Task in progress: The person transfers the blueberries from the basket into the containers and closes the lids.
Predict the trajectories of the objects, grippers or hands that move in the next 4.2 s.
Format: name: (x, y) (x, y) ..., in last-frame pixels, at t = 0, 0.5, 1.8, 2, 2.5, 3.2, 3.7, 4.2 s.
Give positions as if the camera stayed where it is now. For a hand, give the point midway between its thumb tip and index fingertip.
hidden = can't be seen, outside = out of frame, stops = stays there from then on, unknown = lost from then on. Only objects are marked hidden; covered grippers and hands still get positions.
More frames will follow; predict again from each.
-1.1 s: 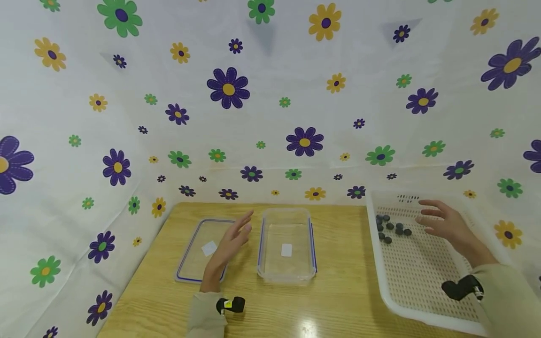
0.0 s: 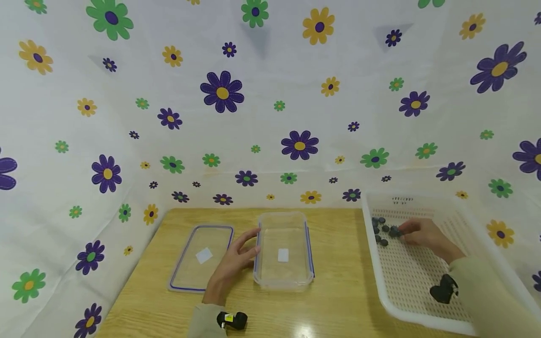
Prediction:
blueberry: (402, 234) (404, 225) (350, 211) (333, 212) (309, 220) (284, 236) (276, 244) (266, 273)
right hand: (398, 232) (401, 223) (347, 211) (333, 212) (309, 221) (287, 236) (279, 242) (280, 241)

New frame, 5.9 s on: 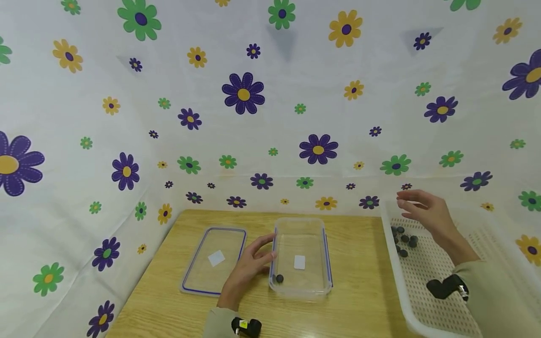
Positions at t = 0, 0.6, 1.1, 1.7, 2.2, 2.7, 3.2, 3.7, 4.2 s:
blueberry: (413, 238) (413, 238) (413, 238) (416, 234) (416, 210) (405, 192) (368, 202) (335, 215) (307, 232)
right hand: (397, 197) (411, 219) (411, 232) (413, 228) (412, 209) (401, 194) (366, 203) (336, 217) (309, 232)

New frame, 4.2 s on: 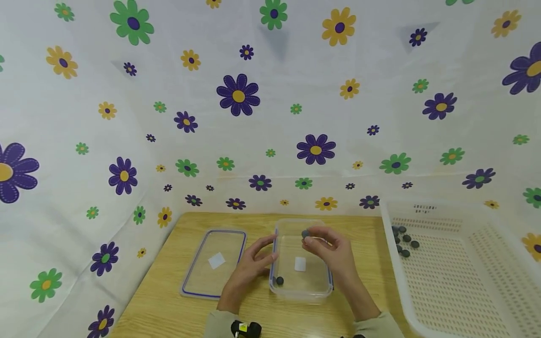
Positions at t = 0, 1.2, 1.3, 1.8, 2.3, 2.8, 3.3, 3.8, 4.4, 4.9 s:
blueberry: (305, 234) (280, 259) stops
blueberry: (415, 244) (415, 244) (415, 244) (415, 244) (415, 244) (415, 244) (415, 244) (413, 245) (417, 234) (416, 204)
right hand: (308, 233) (296, 245) (296, 245) (311, 230) (371, 196) (400, 198) (412, 223) (412, 238) (415, 233) (413, 202)

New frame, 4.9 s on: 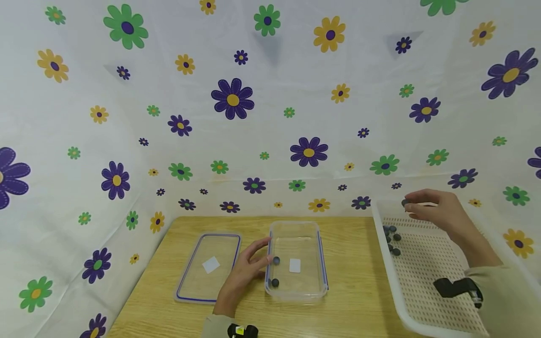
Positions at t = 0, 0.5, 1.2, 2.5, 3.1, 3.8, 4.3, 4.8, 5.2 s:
blueberry: (405, 203) (386, 196) (337, 219) (292, 251) (296, 255) (301, 260) stops
right hand: (402, 202) (383, 195) (338, 218) (295, 248) (296, 248) (331, 209) (367, 194) (386, 206) (394, 220)

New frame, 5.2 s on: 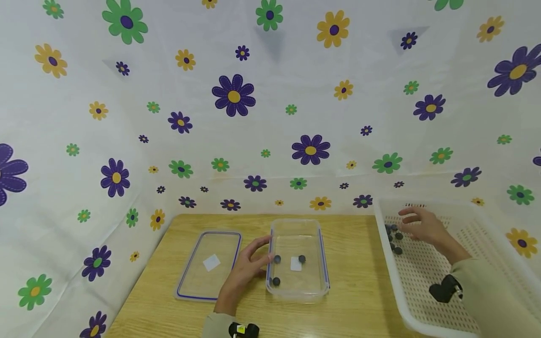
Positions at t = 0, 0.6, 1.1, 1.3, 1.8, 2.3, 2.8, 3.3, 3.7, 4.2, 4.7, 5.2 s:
blueberry: (399, 236) (398, 234) (402, 230) (402, 219) (399, 206) (380, 206) (342, 220) (315, 230) (298, 244) (280, 261) stops
right hand: (396, 219) (396, 233) (398, 226) (398, 219) (395, 204) (375, 205) (343, 218) (317, 229) (299, 242) (293, 250) (298, 243) (351, 197)

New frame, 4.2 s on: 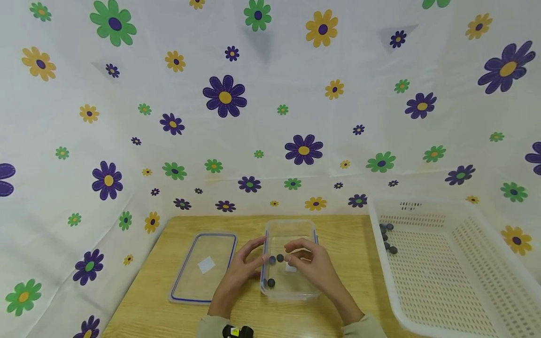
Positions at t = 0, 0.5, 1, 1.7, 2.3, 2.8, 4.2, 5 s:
blueberry: (390, 227) (390, 227) (390, 227) (390, 227) (390, 227) (388, 228) (365, 203) (314, 228)
right hand: (286, 251) (291, 244) (342, 197) (383, 197) (388, 221) (388, 227) (363, 203) (314, 227)

